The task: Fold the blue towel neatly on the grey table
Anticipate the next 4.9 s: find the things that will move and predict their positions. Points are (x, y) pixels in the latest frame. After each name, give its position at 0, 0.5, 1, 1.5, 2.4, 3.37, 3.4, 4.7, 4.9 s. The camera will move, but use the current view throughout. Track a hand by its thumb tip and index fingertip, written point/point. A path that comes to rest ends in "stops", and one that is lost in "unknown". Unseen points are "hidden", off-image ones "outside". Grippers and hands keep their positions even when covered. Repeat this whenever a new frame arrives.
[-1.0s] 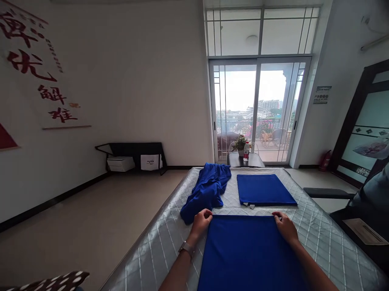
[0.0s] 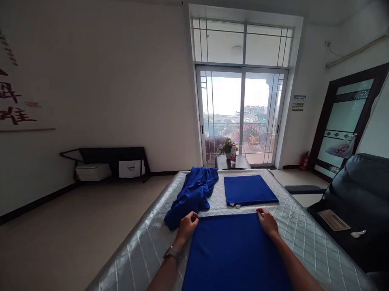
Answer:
blue square towel: (233, 252) (235, 263) stops
left hand: (197, 219)/(199, 219) (206, 221)/(210, 217) (215, 225)/(214, 216) (262, 228)/(259, 218) (209, 228)/(202, 219) (238, 240)/(235, 224) (244, 241)/(240, 224) (204, 247)/(198, 233) (207, 248)/(203, 232)
right hand: (259, 212)/(256, 211) (254, 220)/(252, 213) (255, 225)/(254, 214) (257, 229)/(254, 215) (252, 224)/(252, 214) (255, 233)/(255, 221) (256, 234)/(255, 221) (256, 237)/(255, 223) (259, 248)/(257, 231)

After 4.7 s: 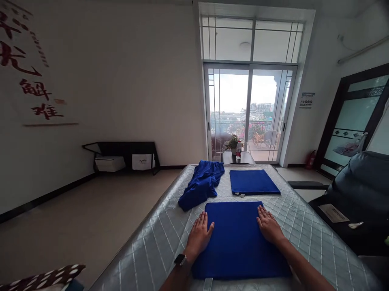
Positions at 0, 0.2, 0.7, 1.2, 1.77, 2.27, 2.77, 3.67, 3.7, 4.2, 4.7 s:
left hand: (213, 223)/(208, 213) (216, 224)/(212, 212) (247, 245)/(243, 227) (260, 240)/(254, 224) (213, 253)/(208, 235) (214, 258)/(207, 238) (279, 284)/(278, 252) (215, 278)/(222, 262) (215, 278)/(222, 262) unknown
right hand: (258, 219)/(258, 209) (260, 227)/(259, 215) (262, 240)/(262, 227) (265, 242)/(263, 227) (264, 240)/(263, 226) (268, 263)/(268, 245) (270, 267)/(265, 249) (269, 266)/(268, 249) (270, 267)/(268, 249) (259, 225)/(259, 215) (261, 228)/(258, 217)

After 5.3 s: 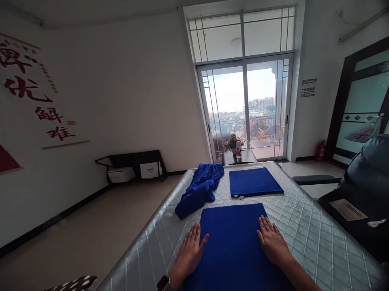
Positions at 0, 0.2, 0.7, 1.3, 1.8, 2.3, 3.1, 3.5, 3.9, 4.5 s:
left hand: (208, 238)/(202, 224) (198, 232)/(195, 223) (219, 253)/(220, 230) (200, 235)/(198, 221) (230, 274)/(229, 244) (215, 245)/(211, 227) (206, 238)/(199, 226) (207, 237)/(201, 224) unknown
right hand: (259, 232)/(260, 220) (259, 232)/(260, 220) (258, 233)/(259, 219) (258, 234)/(257, 221) (258, 233)/(258, 220) (258, 233)/(258, 220) (258, 233)/(258, 220) (255, 223)/(255, 211) (256, 223)/(258, 211) (259, 224)/(259, 211)

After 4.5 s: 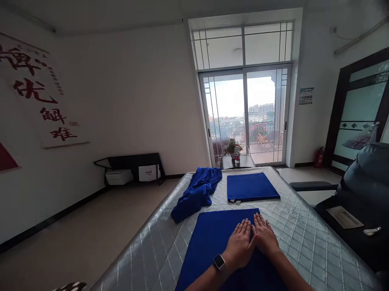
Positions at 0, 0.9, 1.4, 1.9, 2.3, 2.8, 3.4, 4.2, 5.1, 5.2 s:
left hand: (255, 239)/(252, 224) (207, 228)/(200, 220) (206, 229)/(199, 220) (209, 228)/(200, 219) (249, 220)/(245, 211) (245, 215)/(240, 209) (209, 221)/(202, 213) (207, 222)/(201, 214) (205, 222)/(203, 214) (208, 223)/(207, 213)
right hand: (254, 229)/(254, 217) (253, 228)/(253, 217) (249, 218)/(250, 209) (251, 219)/(251, 210) (252, 220)/(251, 210) (252, 220)/(250, 210) (250, 219)/(251, 209) (250, 219)/(250, 209) (249, 224)/(252, 214) (250, 224)/(252, 214)

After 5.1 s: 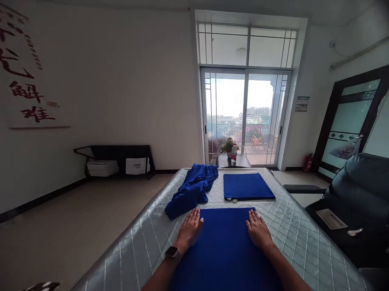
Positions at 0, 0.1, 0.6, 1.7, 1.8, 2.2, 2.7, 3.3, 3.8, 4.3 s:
left hand: (203, 219)/(200, 210) (206, 220)/(205, 210) (254, 220)/(254, 211) (206, 218)/(198, 211) (205, 217)/(198, 211) (205, 219)/(198, 211) (210, 220)/(204, 211) (251, 236)/(243, 223) (199, 240)/(203, 225) (201, 240)/(199, 227)
right hand: (248, 222)/(250, 212) (248, 222)/(250, 212) (251, 226)/(249, 213) (247, 222)/(249, 212) (247, 222)/(249, 212) (247, 225)/(248, 215) (249, 231)/(251, 219) (252, 233)/(252, 220) (251, 232)/(252, 220) (250, 236)/(252, 223)

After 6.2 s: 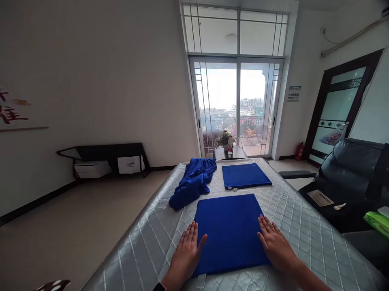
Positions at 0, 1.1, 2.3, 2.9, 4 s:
right hand: (258, 233)/(258, 219) (260, 240)/(259, 225) (252, 218)/(252, 208) (253, 219)/(253, 208) (246, 203)/(247, 195)

